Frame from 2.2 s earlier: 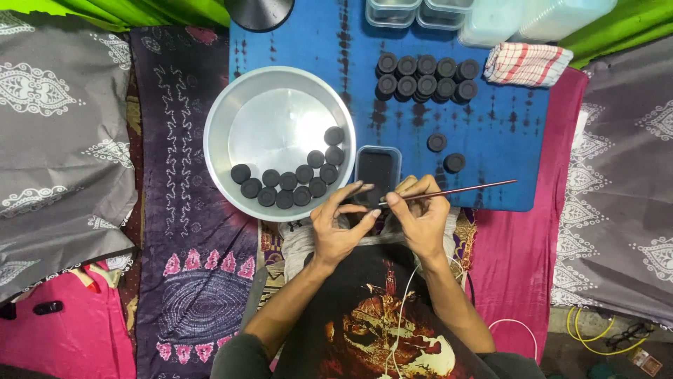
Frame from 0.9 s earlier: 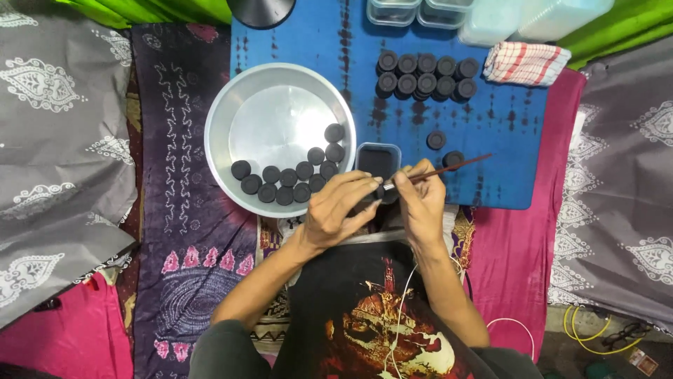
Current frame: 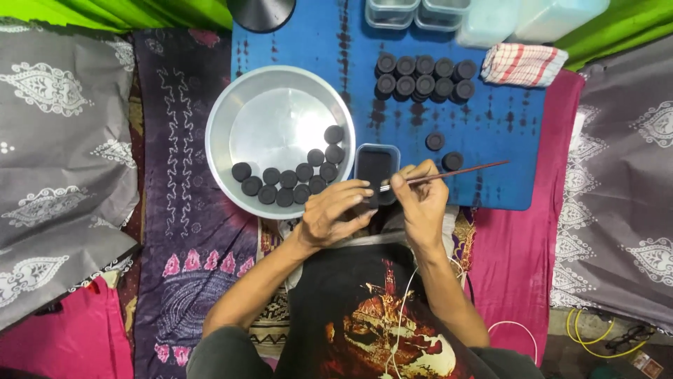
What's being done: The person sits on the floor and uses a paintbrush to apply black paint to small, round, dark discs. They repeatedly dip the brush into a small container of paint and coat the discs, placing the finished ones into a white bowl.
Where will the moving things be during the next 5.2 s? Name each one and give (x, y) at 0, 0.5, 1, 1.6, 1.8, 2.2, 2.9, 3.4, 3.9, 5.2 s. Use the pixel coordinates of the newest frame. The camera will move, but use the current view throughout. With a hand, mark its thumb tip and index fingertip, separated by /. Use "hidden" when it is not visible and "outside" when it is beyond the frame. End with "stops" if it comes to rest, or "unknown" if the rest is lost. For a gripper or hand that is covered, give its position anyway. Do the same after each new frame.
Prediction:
thin red-handled paintbrush: (443, 174) (447, 173) (412, 149) (399, 150) stops
small round black disc: (372, 198) (369, 185) (368, 186) (369, 194) (362, 195) (325, 182) (312, 159) (312, 159) (312, 160) (302, 147)
small round black disc: (434, 141) (434, 141) (434, 141) (434, 141) (434, 141) (434, 141) (434, 141) (434, 141) (434, 141) (401, 146)
left hand: (372, 207)/(363, 194) (367, 187)/(365, 168) (360, 186)/(358, 167) (369, 196)/(363, 182) (362, 201)/(353, 192) (323, 185)/(316, 181) (310, 161)/(312, 154) (310, 162)/(312, 157) (310, 162)/(310, 159) (398, 153)/(395, 128)
right hand: (393, 175)/(406, 184) (391, 184)/(400, 178) (412, 182)/(421, 166) (368, 208)/(372, 188) (367, 204)/(366, 191) (336, 185)/(334, 176) (317, 158)/(318, 154) (321, 156)/(317, 154) (321, 160)/(319, 155) (408, 154)/(413, 143)

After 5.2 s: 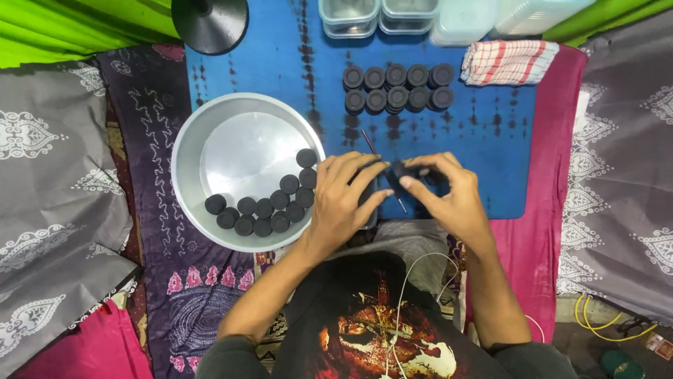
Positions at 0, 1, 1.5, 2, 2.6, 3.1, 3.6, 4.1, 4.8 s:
thin red-handled paintbrush: (383, 168) (388, 164) (438, 185) (428, 214) (425, 204) (427, 205) (397, 188) (421, 194) (428, 204)
small round black disc: (397, 172) (357, 199) (353, 203) (355, 204) (360, 203) (360, 204) (362, 201) (357, 202) (359, 197)
left hand: (392, 188)/(387, 163) (356, 209)/(353, 188) (356, 218)/(348, 190) (358, 221)/(354, 197) (358, 219)/(355, 198) (360, 218)/(357, 199) (362, 218)/(355, 198) (356, 217)/(349, 195) (357, 207)/(355, 186)
right hand: (404, 183)/(409, 170) (403, 193)/(404, 168) (389, 197)/(399, 192) (379, 213)/(395, 211) (378, 202)/(397, 201) (377, 204)/(399, 202) (378, 197)/(399, 192) (370, 203)/(386, 198) (375, 203)/(390, 200)

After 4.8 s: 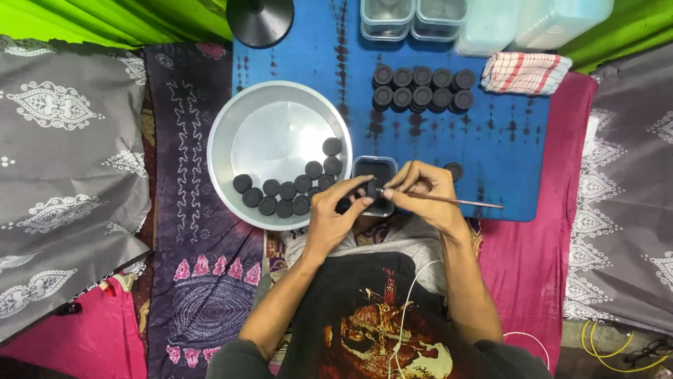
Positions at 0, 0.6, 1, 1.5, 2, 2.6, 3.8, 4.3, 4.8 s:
thin red-handled paintbrush: (440, 199) (436, 199) (439, 170) (436, 180) (435, 188) (433, 186) (436, 192) (435, 200) (443, 199)
left hand: (371, 196)/(370, 175) (368, 198)/(369, 178) (368, 201)/(359, 175) (366, 200)/(359, 180) (370, 207)/(362, 187) (364, 204)/(358, 184) (368, 206)/(362, 186) (369, 207)/(363, 186) (372, 203)/(366, 182)
right hand: (388, 196)/(403, 194) (383, 192)/(400, 192) (384, 186)/(395, 179) (380, 179)/(391, 178) (381, 182)/(393, 183) (381, 182)/(394, 183) (380, 179)/(394, 181) (376, 181)/(392, 185) (382, 182)/(399, 187)

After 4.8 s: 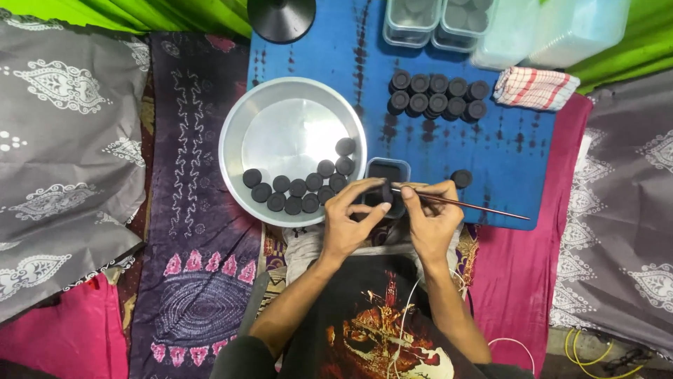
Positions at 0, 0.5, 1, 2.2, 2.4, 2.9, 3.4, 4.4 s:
thin red-handled paintbrush: (459, 203) (462, 199) (463, 202) (456, 196) (459, 196) (452, 189) stops

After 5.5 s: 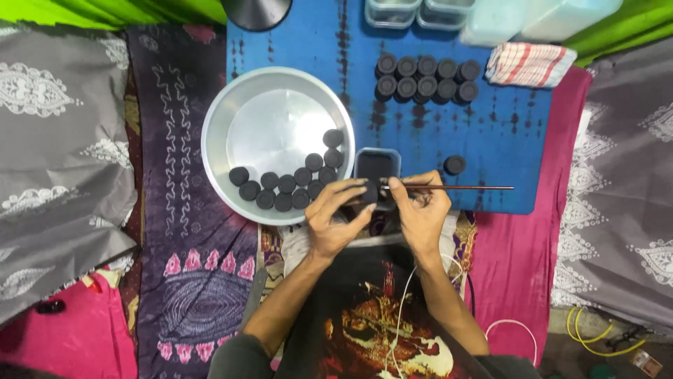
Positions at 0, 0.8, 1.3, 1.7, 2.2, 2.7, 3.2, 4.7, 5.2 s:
thin red-handled paintbrush: (446, 187) (448, 189) (446, 187) (445, 182) (440, 182) (438, 181) stops
left hand: (373, 201)/(364, 190) (376, 198)/(366, 184) (375, 198)/(364, 182) (376, 196)/(362, 183) (375, 199)/(365, 184) (376, 201)/(366, 187) (377, 201)/(365, 183) (373, 204)/(364, 195) (374, 207)/(367, 204)

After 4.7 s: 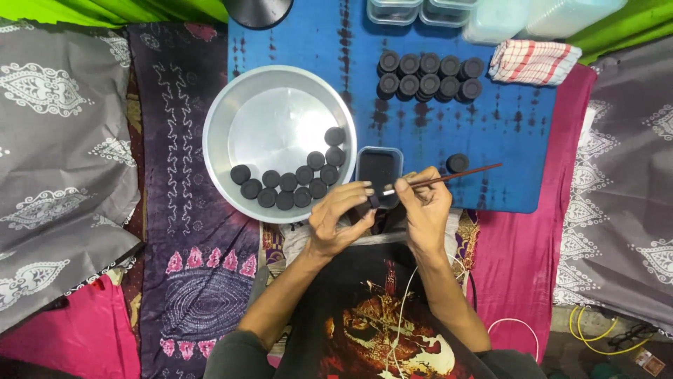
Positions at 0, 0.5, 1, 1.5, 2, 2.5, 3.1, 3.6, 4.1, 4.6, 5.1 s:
small round black disc: (373, 199) (374, 199) (372, 200) (377, 195) (375, 195) (376, 193) (376, 190) (376, 194) (375, 188) stops
left hand: (376, 203)/(366, 194) (376, 206)/(370, 203) (375, 206)/(366, 205) (371, 200)/(370, 184) (369, 194)/(372, 183) (367, 192)/(371, 183) (368, 190)/(370, 180) (369, 192)/(372, 181) (366, 186)/(369, 176) stops

